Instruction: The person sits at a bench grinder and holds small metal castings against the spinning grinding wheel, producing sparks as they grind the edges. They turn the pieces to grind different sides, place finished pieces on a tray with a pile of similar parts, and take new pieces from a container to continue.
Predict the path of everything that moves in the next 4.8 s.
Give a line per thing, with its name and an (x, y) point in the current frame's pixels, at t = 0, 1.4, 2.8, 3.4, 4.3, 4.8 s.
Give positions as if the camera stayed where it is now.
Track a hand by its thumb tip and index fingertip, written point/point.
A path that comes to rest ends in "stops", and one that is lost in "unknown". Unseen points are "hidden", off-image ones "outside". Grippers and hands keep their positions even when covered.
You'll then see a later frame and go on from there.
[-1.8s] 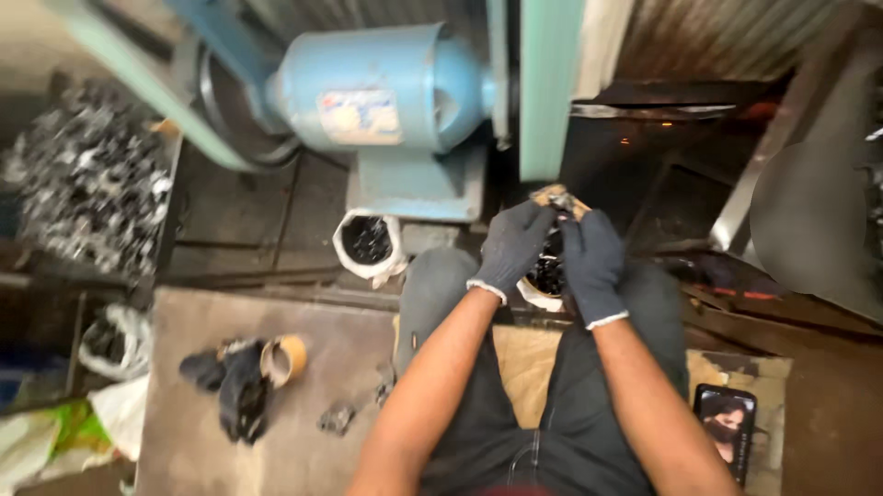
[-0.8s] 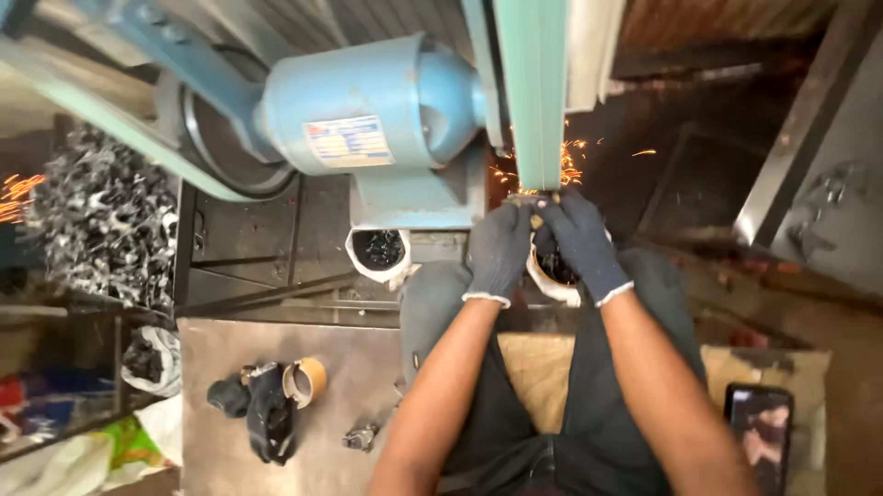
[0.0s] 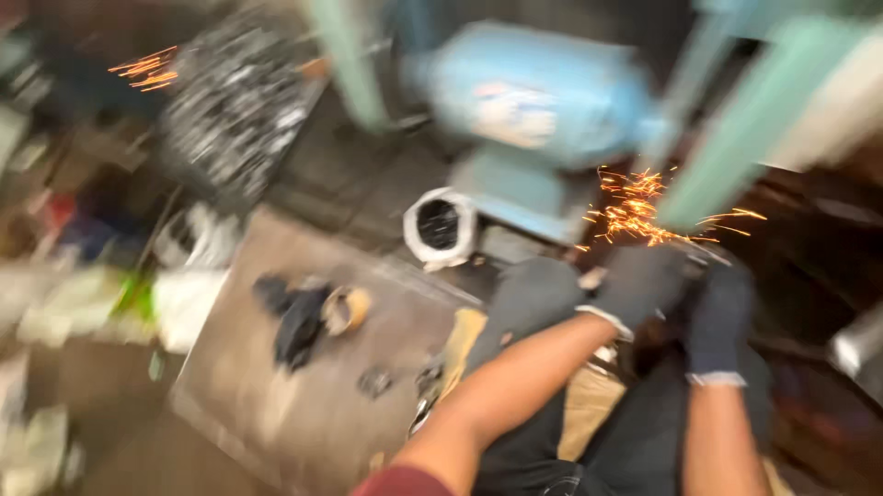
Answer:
small forked metal casting: (694, 252) (648, 242) (640, 239) (672, 263) hidden hidden
small forked metal casting: outside outside outside outside outside (645, 293)
left hand: (688, 265)/(686, 261) (645, 240)/(646, 248) (637, 239)/(640, 249) (647, 263)/(632, 274) (657, 321)/(638, 312) (644, 309)/(646, 286)
right hand: (709, 265)/(704, 251) (643, 253)/(638, 234) (641, 249)/(632, 232) (670, 269)/(692, 247) outside (639, 317)/(675, 294)

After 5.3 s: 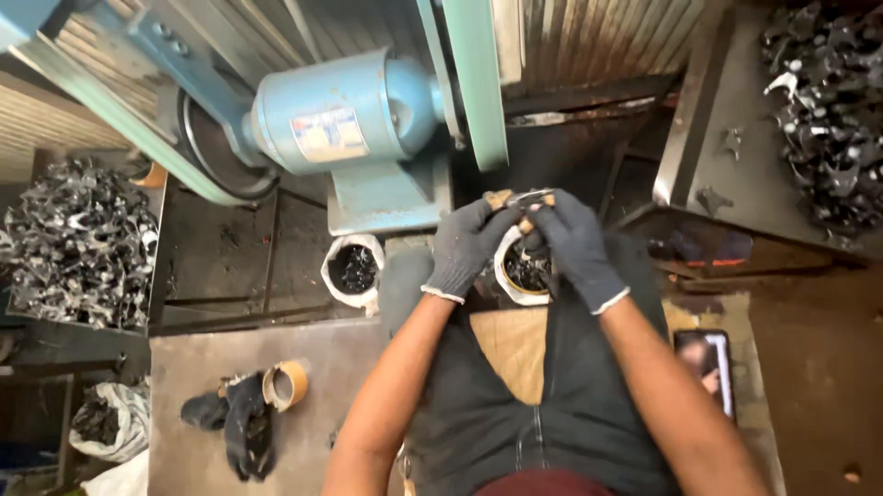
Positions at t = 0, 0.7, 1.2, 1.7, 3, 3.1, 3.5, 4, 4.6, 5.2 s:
small forked metal casting: (531, 200) (515, 188) (526, 208) (519, 198) (503, 194) (507, 193) (516, 204) (527, 209) (523, 214) (521, 188)
left hand: (514, 220)/(506, 213) (513, 191)/(514, 203) (515, 215)/(517, 203) (514, 206)/(498, 226) (496, 200)/(497, 215) (506, 194)/(504, 211) (512, 209)/(515, 204) (514, 220)/(512, 206) (515, 219)/(512, 201) (521, 201)/(523, 214)
right hand: (538, 218)/(532, 220) (533, 194)/(536, 187) (539, 219)/(544, 210) (530, 212)/(529, 202) (515, 206)/(514, 209) (521, 203)/(519, 208) (526, 218)/(538, 221) (531, 218)/(530, 211) (521, 230)/(536, 210) (522, 193)/(514, 191)

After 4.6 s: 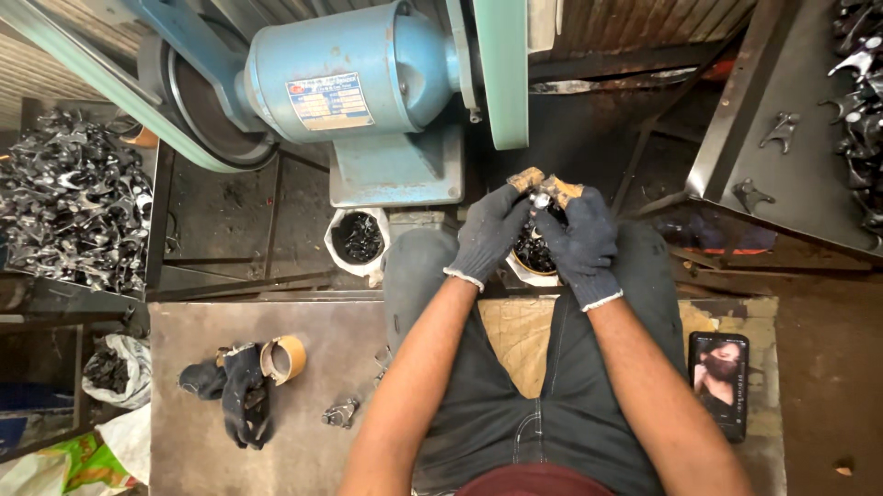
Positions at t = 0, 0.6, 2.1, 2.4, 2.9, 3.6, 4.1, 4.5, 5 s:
small forked metal casting: (539, 198) (539, 171) (528, 221) (528, 221) (504, 179) (526, 166) (568, 163) (547, 175) (520, 190)
left hand: (530, 202)/(528, 181) (538, 182)/(539, 195) (511, 225)/(517, 231) (522, 226)/(521, 219) (501, 186)/(491, 201) (525, 185)/(521, 194) (562, 182)/(564, 184) (504, 222)/(510, 218) (525, 190)/(526, 187)
right hand: (536, 213)/(554, 193) (540, 173)/(531, 170) (530, 235)/(544, 224) (536, 235)/(540, 230) (520, 189)/(519, 190) (548, 165)/(538, 168) unknown

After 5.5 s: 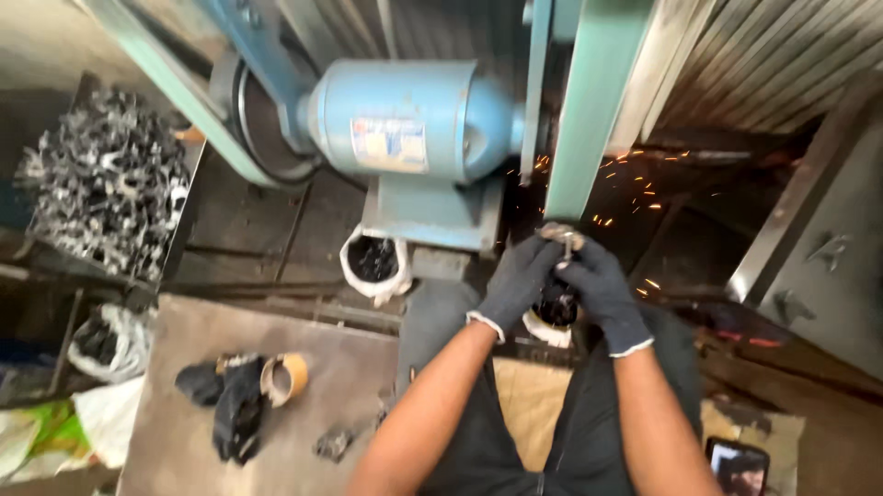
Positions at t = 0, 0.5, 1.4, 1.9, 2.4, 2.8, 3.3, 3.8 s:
small forked metal casting: (563, 238) (561, 231) (573, 250) (598, 240) (596, 218) hidden hidden hidden
small forked metal casting: (792, 306) (792, 306) (792, 306) (792, 306) (792, 306) (802, 288) (591, 289) (575, 247)
left hand: (555, 250)/(560, 250) (548, 233)/(545, 244) (580, 246)/(584, 233) (571, 249)/(574, 250) (565, 258)/(569, 246) (587, 300)/(574, 296) (572, 298)/(576, 267) (556, 264)/(551, 231)
right hand: (558, 265)/(548, 238) (552, 245)/(550, 227) unknown

